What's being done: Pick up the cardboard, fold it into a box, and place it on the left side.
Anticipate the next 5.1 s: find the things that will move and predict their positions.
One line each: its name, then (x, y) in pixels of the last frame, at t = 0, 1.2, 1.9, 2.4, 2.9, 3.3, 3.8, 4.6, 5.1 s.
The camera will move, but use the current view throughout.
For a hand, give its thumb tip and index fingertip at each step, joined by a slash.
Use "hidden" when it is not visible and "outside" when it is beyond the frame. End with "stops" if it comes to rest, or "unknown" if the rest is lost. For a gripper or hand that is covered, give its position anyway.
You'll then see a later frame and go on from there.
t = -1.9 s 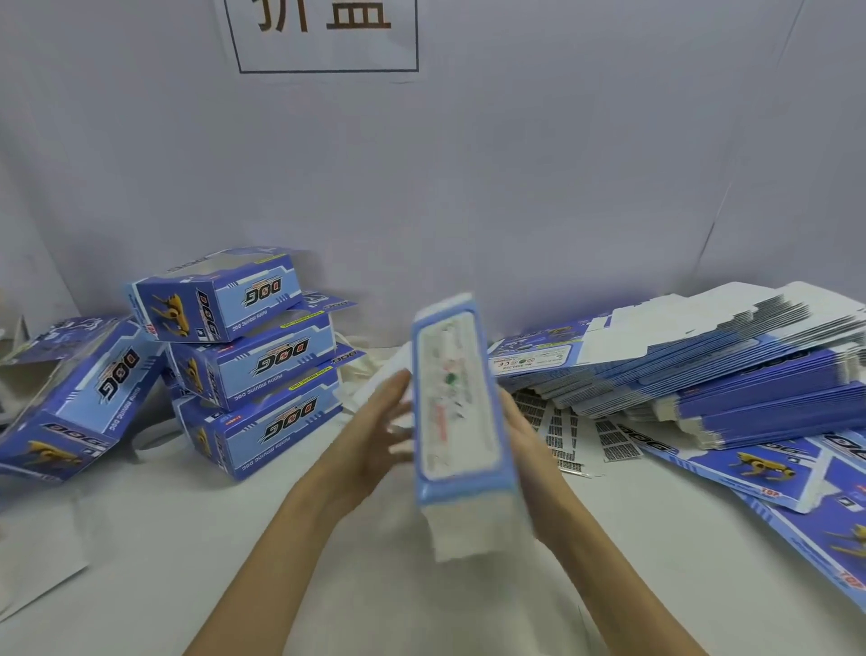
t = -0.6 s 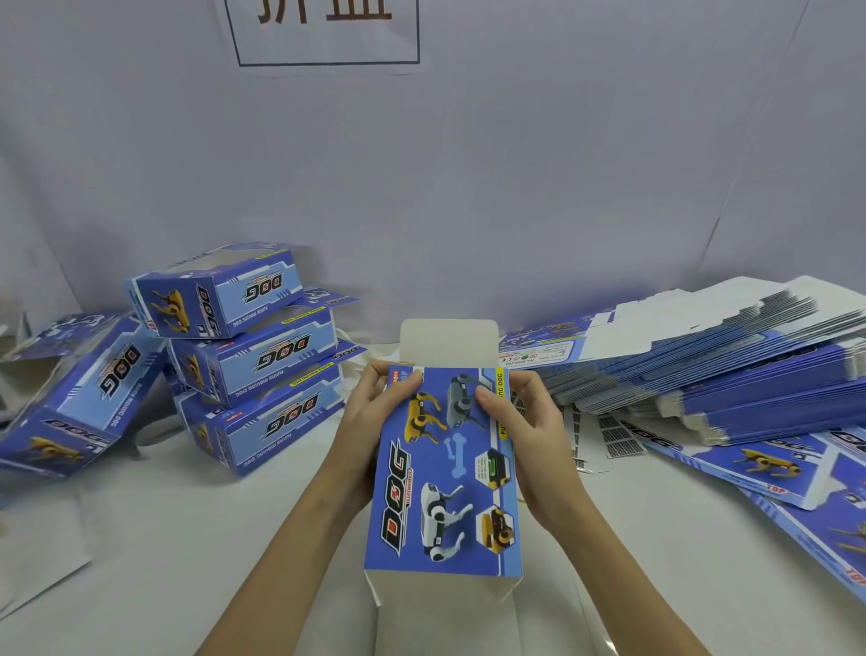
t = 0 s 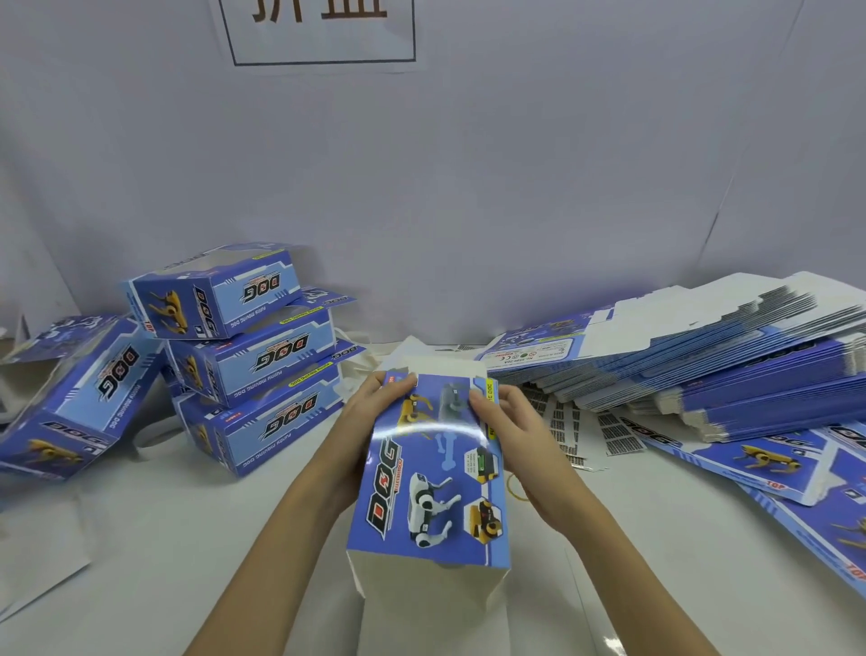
blue DOG toy box: (433, 471) (440, 440) (420, 478) (432, 483) (432, 490) (420, 507) (411, 500) (416, 411) (414, 406)
left hand: (417, 372)/(406, 378) (415, 359)/(409, 366) (413, 409)/(415, 361) (418, 362)/(447, 392) (423, 374)/(421, 394) (433, 394)/(430, 396) (414, 362)/(433, 377) (464, 455)/(435, 346) (482, 453)/(439, 339)
right hand: (474, 390)/(469, 391) (501, 369)/(509, 374) (493, 368)/(465, 374) (482, 391)/(482, 380) (488, 376)/(483, 382) (476, 387)/(454, 394) (473, 387)/(454, 390) (478, 390)/(492, 335) (501, 379)/(508, 329)

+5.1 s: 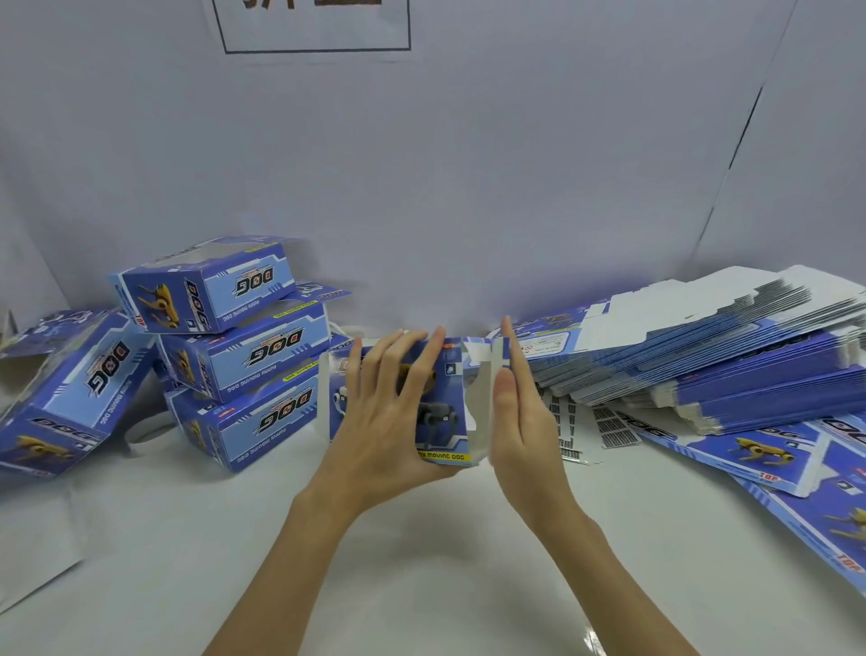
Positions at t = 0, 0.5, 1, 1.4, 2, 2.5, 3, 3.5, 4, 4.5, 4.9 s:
blue DOG toy box: (410, 400) (407, 403) (414, 404) (417, 404) (401, 386) (397, 387) (400, 390) (403, 384) (451, 361) (454, 379) (434, 401)
left hand: (479, 447)/(434, 332) (485, 451)/(441, 335) (497, 445)/(449, 342) (497, 455)/(461, 343) (478, 429)/(463, 340) (475, 429)/(458, 351) (471, 432)/(441, 341) (479, 421)/(430, 320) (392, 333)/(405, 353) (435, 383)/(407, 323) (421, 374)/(397, 329)
right hand: (497, 373)/(504, 322) (489, 373)/(494, 328) (489, 374)/(493, 330) (498, 372)/(504, 321) (461, 394)/(470, 330) (451, 401)/(473, 330) (451, 409)/(470, 334) (445, 401)/(492, 332) (448, 433)/(455, 360) (470, 392)/(513, 325) (443, 422)/(484, 349)

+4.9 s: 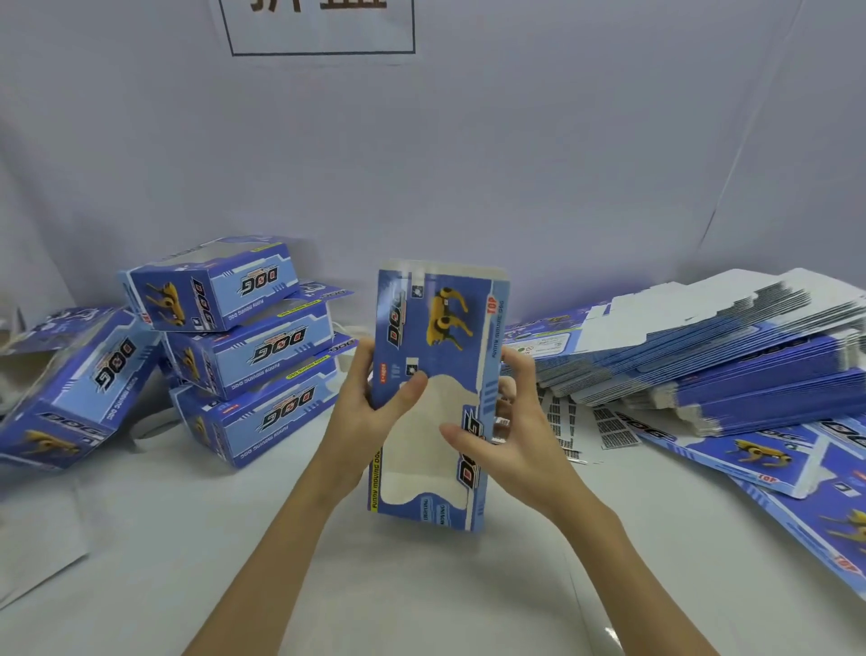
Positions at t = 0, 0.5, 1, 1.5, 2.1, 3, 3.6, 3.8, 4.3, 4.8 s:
blue DOG toy box: (436, 399) (448, 415) (447, 411) (457, 424) (469, 434) (464, 437) (463, 438) (461, 419) (412, 408) (414, 415)
left hand: (422, 372)/(400, 328) (399, 345)/(379, 299) (474, 404)/(403, 310) (438, 374)/(419, 356) (446, 383)/(410, 313) (434, 371)/(438, 351) (423, 363)/(434, 354) (442, 365)/(413, 319) (476, 468)/(449, 340) (500, 456)/(464, 346)
right hand: (444, 420)/(485, 348) (422, 421)/(512, 335) (475, 382)/(492, 325) (491, 372)/(497, 332) (524, 383)/(520, 330) (507, 362)/(500, 344) (517, 363)/(499, 348) (512, 358)/(506, 345) (484, 369)/(496, 369) (502, 364)/(500, 335)

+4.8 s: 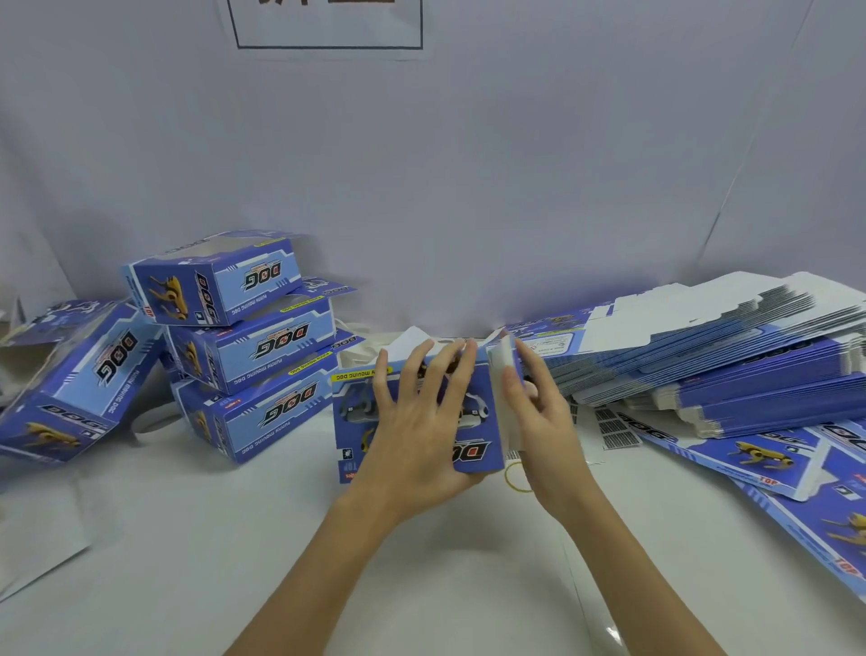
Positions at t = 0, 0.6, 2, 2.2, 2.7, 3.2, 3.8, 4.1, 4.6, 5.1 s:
blue DOG toy box: (422, 413) (431, 399) (16, 318) stops
blue DOG toy box: (593, 329) (593, 329) (593, 329) (593, 329) (571, 335) (430, 279) (442, 364) (462, 384) (442, 419) (476, 416)
left hand: (503, 456)/(469, 345) (366, 338)/(374, 329) (343, 374)/(386, 401) (348, 380)/(390, 404) (353, 383)/(390, 408) (368, 342)/(346, 317) (450, 404)/(368, 321) (462, 411)/(404, 363) (422, 404)/(395, 400) (431, 427)/(422, 377)
right hand: (507, 363)/(505, 335) (457, 398)/(474, 348) (307, 294)/(310, 258) (457, 380)/(459, 322) (506, 372)/(494, 373) (506, 299)/(503, 272) (491, 378)/(481, 366) (492, 363)/(444, 363) (494, 377)/(452, 381) (523, 385)/(500, 410)

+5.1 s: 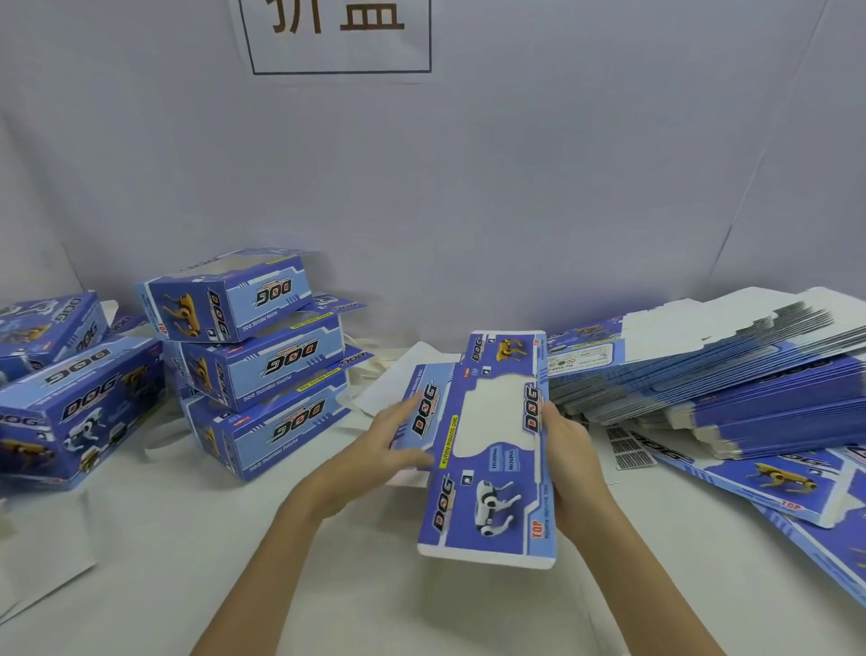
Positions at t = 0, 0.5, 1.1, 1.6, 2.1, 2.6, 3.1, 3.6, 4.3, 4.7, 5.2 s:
blue DOG toy box: (484, 436) (494, 434) (489, 389) (472, 407) (424, 381) (494, 410) (448, 444) (426, 456) (441, 465) (447, 470) (442, 484)
left hand: (439, 445)/(430, 394) (443, 457)/(456, 440) (436, 418)/(450, 408) (446, 439)/(441, 376) (412, 399)/(408, 366) (462, 443)/(458, 372) (427, 390)/(411, 384) (406, 372)/(387, 355) (398, 370)/(411, 359) (408, 369)/(417, 347) (415, 373)/(423, 372)
right hand: (532, 403)/(509, 429) (551, 407)/(517, 411) (450, 419)/(475, 386) (438, 440)/(443, 423) (432, 463)/(457, 397) (538, 376)/(487, 380) (473, 411)/(462, 407) (455, 419)/(483, 361) (470, 408)/(497, 353) (487, 409)/(506, 345) (485, 393)/(487, 384)

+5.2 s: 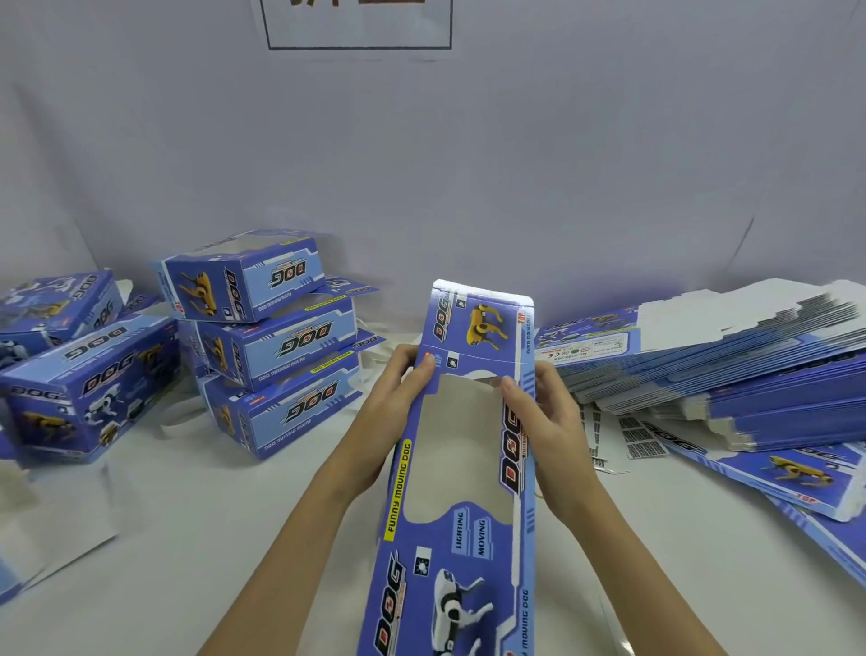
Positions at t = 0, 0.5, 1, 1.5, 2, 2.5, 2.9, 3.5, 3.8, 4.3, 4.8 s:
blue DOG toy box: (460, 467) (463, 445) (432, 377) (515, 344) (470, 430) (432, 454) (428, 460) (441, 461) (445, 475) stops
left hand: (432, 357)/(438, 357) (434, 352)/(434, 333) (411, 383)/(422, 393) (430, 364)/(426, 330) (426, 362)/(446, 349) (442, 395)/(403, 358) (404, 354)/(419, 374) (430, 372)/(428, 370) (417, 357)/(442, 378) (433, 377)/(435, 388) (441, 368)/(451, 379)
right hand: (502, 379)/(503, 369) (529, 364)/(529, 365) (510, 426)/(496, 343) (537, 352)/(563, 332) (513, 371)/(499, 365) (487, 394)/(485, 388) (483, 390)/(485, 386) (488, 393)/(491, 374) (481, 404)/(480, 379) (490, 388)/(487, 392) (490, 385)/(478, 398)

